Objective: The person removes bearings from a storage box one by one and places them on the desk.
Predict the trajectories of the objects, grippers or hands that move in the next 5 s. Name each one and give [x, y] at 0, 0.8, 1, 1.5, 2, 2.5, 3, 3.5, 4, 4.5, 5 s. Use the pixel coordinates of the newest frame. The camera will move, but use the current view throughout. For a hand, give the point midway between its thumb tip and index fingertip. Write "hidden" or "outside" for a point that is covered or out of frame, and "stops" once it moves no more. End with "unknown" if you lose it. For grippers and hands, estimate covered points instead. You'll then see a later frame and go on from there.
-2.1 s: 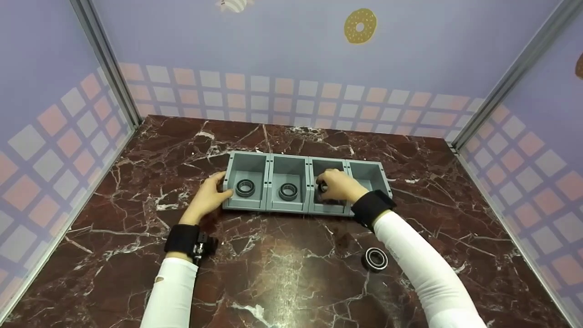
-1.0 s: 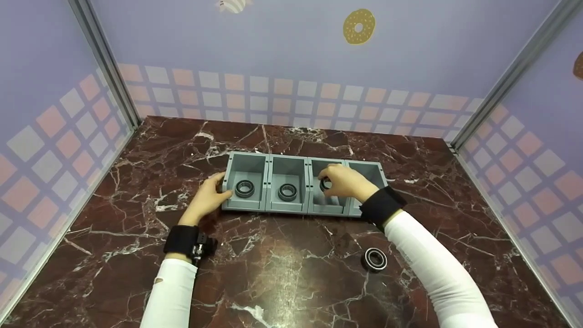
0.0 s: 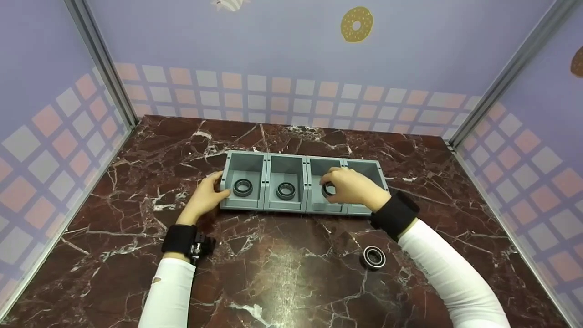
black and silver ball bearing: [330, 190] [333, 204] [334, 209] [333, 220] [332, 229] [331, 238] [329, 246] [327, 253] stops
right hand: [320, 189] [324, 203] [324, 209] [325, 219] [326, 228] [325, 236] [326, 245] [324, 252] stops

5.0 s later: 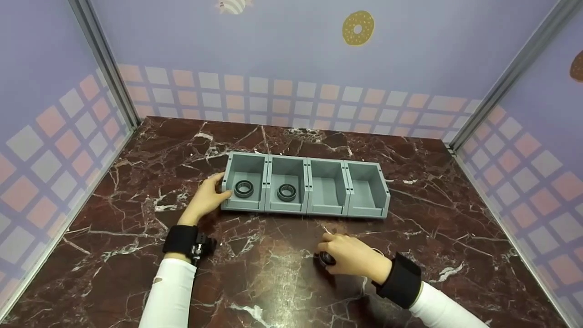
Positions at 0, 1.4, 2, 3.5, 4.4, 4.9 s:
right hand: [325, 257] [320, 259] [323, 254] [358, 223] [380, 210] [387, 201]

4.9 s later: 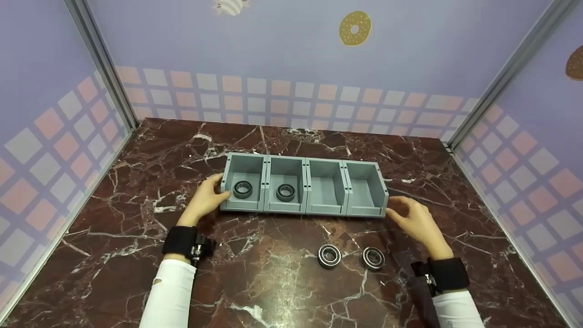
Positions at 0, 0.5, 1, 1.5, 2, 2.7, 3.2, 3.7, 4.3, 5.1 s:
right hand: [386, 200] [384, 193] [382, 187] [380, 186] [377, 184] stops

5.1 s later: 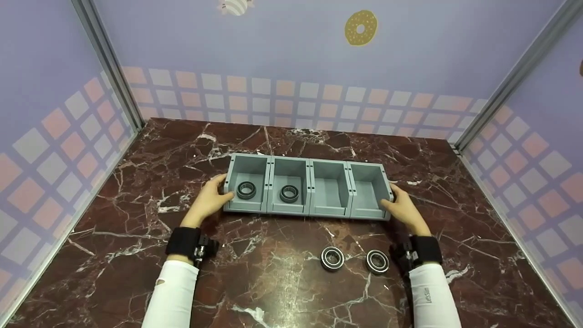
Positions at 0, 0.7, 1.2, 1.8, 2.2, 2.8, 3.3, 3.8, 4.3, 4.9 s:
left hand: [228, 179] [233, 179] [232, 179] [228, 176] [227, 173] [234, 170] [249, 169] [262, 171] [281, 174] [294, 181]

